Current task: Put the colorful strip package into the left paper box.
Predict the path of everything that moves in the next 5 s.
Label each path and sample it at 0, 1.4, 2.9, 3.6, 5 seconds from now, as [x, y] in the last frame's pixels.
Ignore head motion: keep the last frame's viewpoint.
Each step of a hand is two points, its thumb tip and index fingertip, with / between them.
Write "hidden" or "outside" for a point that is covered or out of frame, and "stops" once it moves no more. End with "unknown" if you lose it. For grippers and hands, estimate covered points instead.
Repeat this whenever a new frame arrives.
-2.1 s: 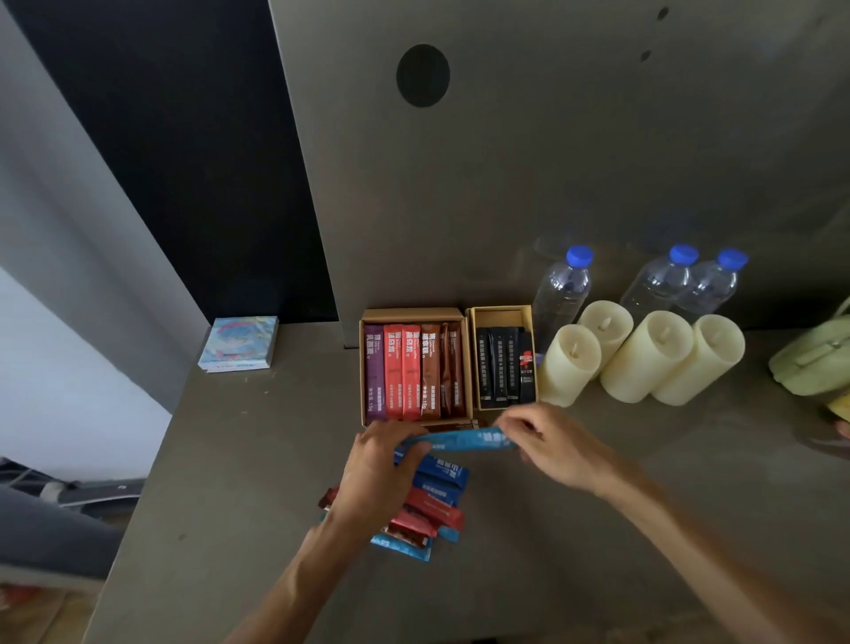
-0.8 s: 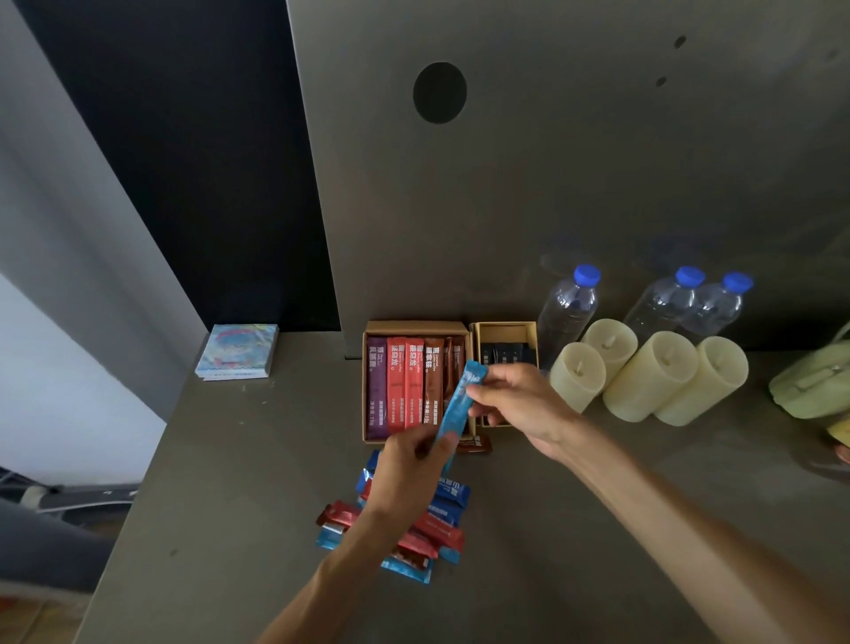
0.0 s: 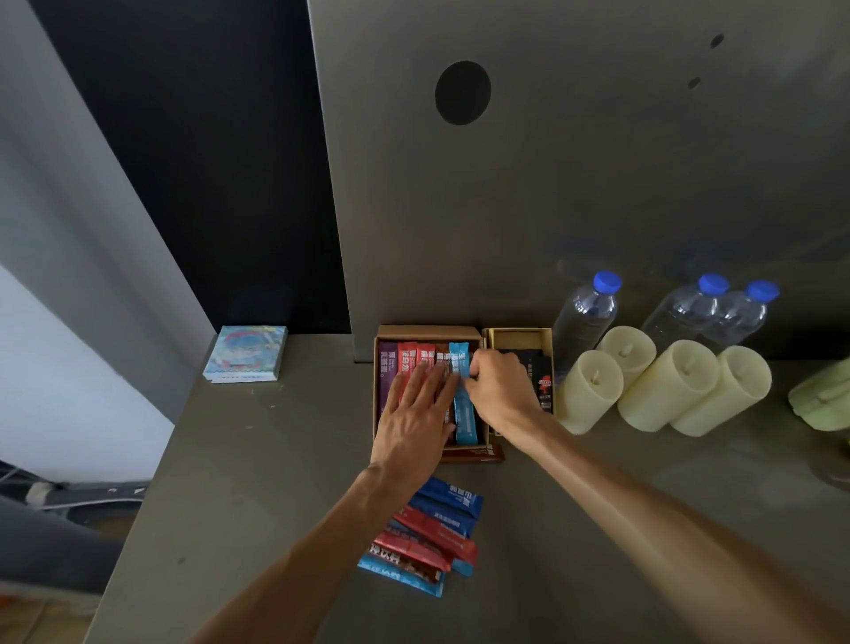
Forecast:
dark blue stick packet: hidden [451, 479] [480, 394] [477, 394] [493, 398]
dark blue stick packet: [438, 511] [438, 511] [438, 511] [438, 511] [423, 489]
left hand: [455, 418]/[452, 364] [415, 478]/[419, 451] [470, 422]/[458, 360] [468, 420]/[468, 363] [386, 515]/[407, 506]
right hand: [463, 373]/[470, 372] [473, 469]/[479, 467] [477, 358]/[488, 347] [479, 376]/[489, 376] [453, 501]/[461, 497]

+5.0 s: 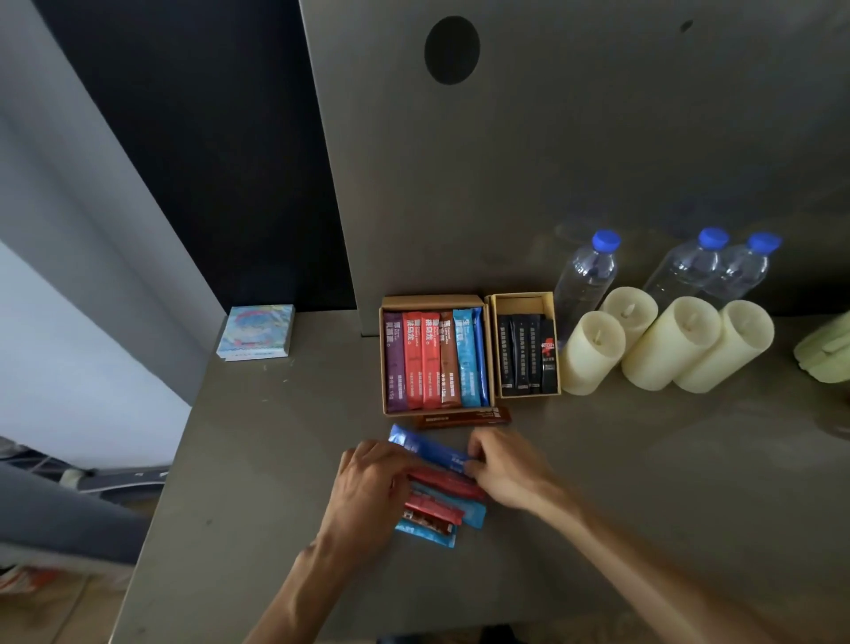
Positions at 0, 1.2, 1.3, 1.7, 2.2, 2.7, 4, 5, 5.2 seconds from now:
dark blue stick packet: [433, 451] [476, 395] [480, 394] [481, 369] [450, 389] [425, 367] [393, 355] stops
red stick packet: [444, 482] [444, 482] [444, 482] [444, 482] [444, 482] [444, 482] [432, 470] [447, 408] [446, 386]
left hand: [398, 474]/[418, 466] [458, 419]/[474, 427] [461, 417]/[477, 427] [457, 408]/[461, 420] [444, 390]/[443, 405] [391, 388]/[391, 384] [391, 442]/[387, 449] [445, 406]/[448, 415] [418, 386]/[418, 386]
right hand: [462, 460]/[470, 456] [491, 360]/[498, 358] [493, 361]/[502, 347] [506, 343]/[504, 337] [459, 436]/[458, 434] [425, 349]/[428, 357] [449, 473]/[452, 463] [452, 432]/[454, 435] [446, 407]/[448, 407]

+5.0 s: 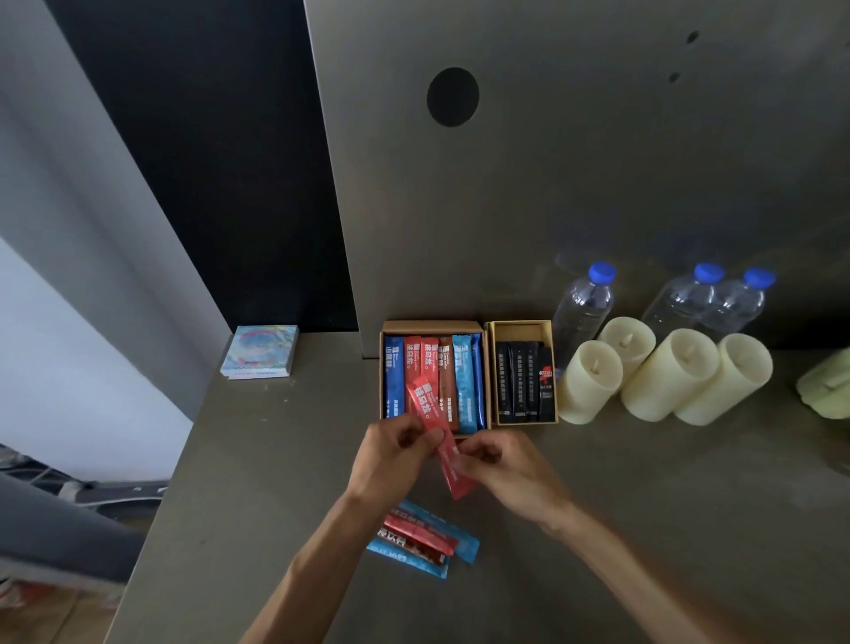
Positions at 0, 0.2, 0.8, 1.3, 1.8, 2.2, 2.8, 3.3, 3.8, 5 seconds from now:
red stick packet: [440, 436] [440, 413] [410, 384] stops
red stick packet: [416, 531] [416, 531] [416, 531] [416, 531] [416, 531] [386, 522] [408, 472] [447, 438] [441, 417] [421, 380]
left hand: [440, 432]/[442, 442] [414, 411]/[414, 411] [400, 415]/[394, 364] [406, 417]/[402, 364] [382, 427]/[382, 387] [368, 498]/[366, 491] [375, 469]/[380, 476] [455, 457]/[458, 460] [447, 430]/[449, 451] [406, 420]/[406, 371]
right hand: [447, 459]/[449, 462] [441, 433]/[444, 433] [422, 403]/[423, 404] [416, 401]/[423, 407] [418, 403]/[424, 402] [419, 548]/[430, 531] [448, 457]/[446, 458] [461, 395]/[464, 397] [455, 398]/[456, 403] [417, 371]/[430, 333]

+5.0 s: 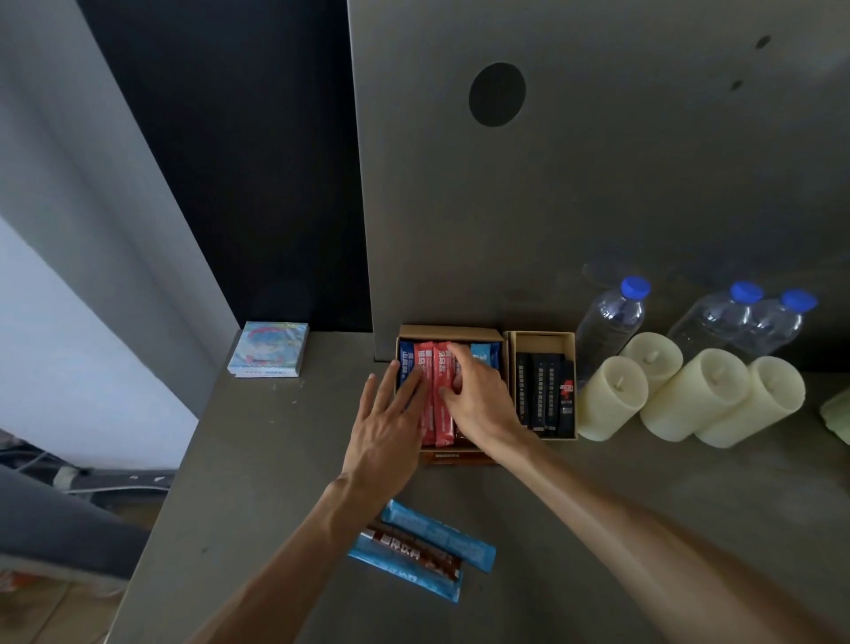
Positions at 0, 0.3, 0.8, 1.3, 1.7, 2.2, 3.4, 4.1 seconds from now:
light blue stick packet: [441, 535] [441, 535] [441, 535] [441, 535] [432, 538] [471, 516] [487, 426] [464, 395]
left hand: [420, 430]/[422, 379] [418, 430]/[421, 376] [406, 428]/[406, 377] [402, 432]/[407, 396] [402, 505]/[402, 489] [410, 495]/[426, 483] [464, 466]/[461, 472] [454, 427]/[448, 369]
right hand: [434, 380]/[448, 341] [433, 380]/[447, 339] [436, 392]/[452, 349] [436, 400]/[449, 357] [451, 541]/[459, 528] [480, 514]/[498, 506] [490, 384]/[487, 392] [464, 385]/[475, 387]

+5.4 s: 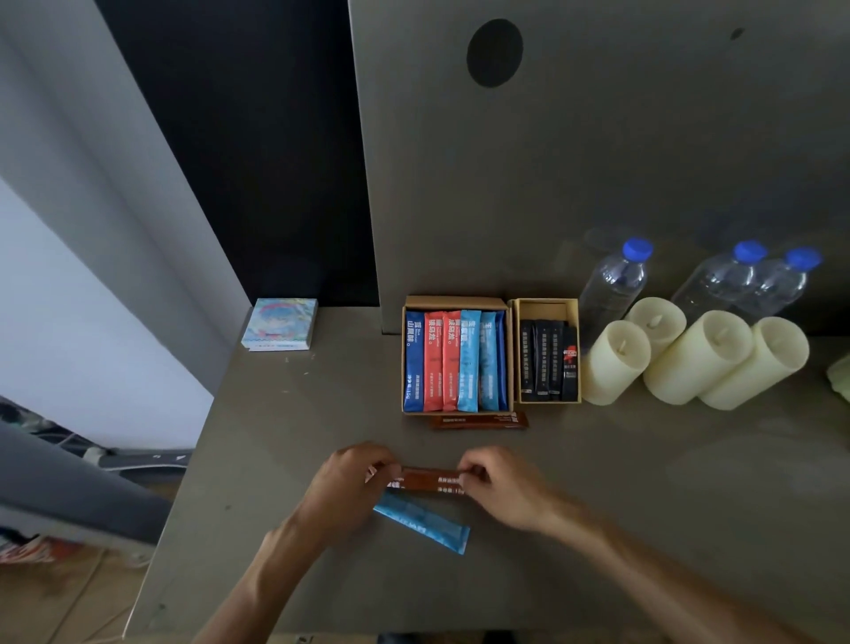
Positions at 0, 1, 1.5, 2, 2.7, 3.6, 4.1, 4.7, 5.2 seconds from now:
brown stick packet: [428, 481] [467, 410] [512, 368] [488, 356] stops
light blue stick packet: [420, 520] [420, 520] [420, 520] [420, 520] [420, 520] [434, 467] [488, 393] [482, 391] [481, 367]
left hand: [393, 466]/[398, 473] [449, 386]/[445, 382] [475, 393]/[480, 331] [472, 393]/[469, 335] [426, 409]/[431, 394] [406, 441]/[407, 437] [461, 438]/[462, 424] [483, 392]/[480, 411] [463, 370]/[460, 369]
right hand: [459, 475]/[457, 484] [480, 446]/[480, 445] [511, 382]/[512, 391] [485, 368]/[496, 365] [488, 383]/[500, 381] [449, 488]/[449, 486] [508, 371]/[504, 365] [493, 362]/[486, 350] [512, 384]/[509, 377]

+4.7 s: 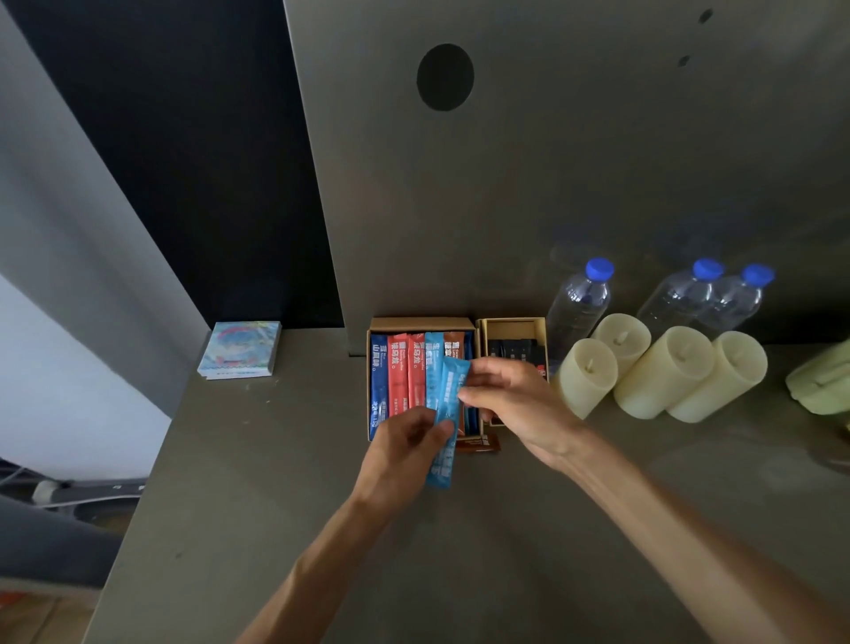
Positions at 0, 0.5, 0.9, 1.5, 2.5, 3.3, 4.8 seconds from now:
light blue stick packet: [446, 421] [446, 389] [470, 376] [472, 373] [478, 383] stops
brown stick packet: [477, 446] [477, 446] [477, 446] [477, 446] [448, 444] [448, 478] [446, 443]
left hand: [449, 421]/[446, 442] [428, 398]/[425, 396] [462, 362]/[457, 366] [458, 399]/[449, 345] [415, 482]/[436, 458] [406, 417]/[408, 410] [426, 450]/[431, 466]
right hand: [458, 389]/[451, 377] [479, 409]/[476, 402] [472, 414]/[480, 428] [470, 385]/[482, 388] [488, 465]/[473, 443] [465, 477]/[461, 483] [460, 402]/[455, 395]

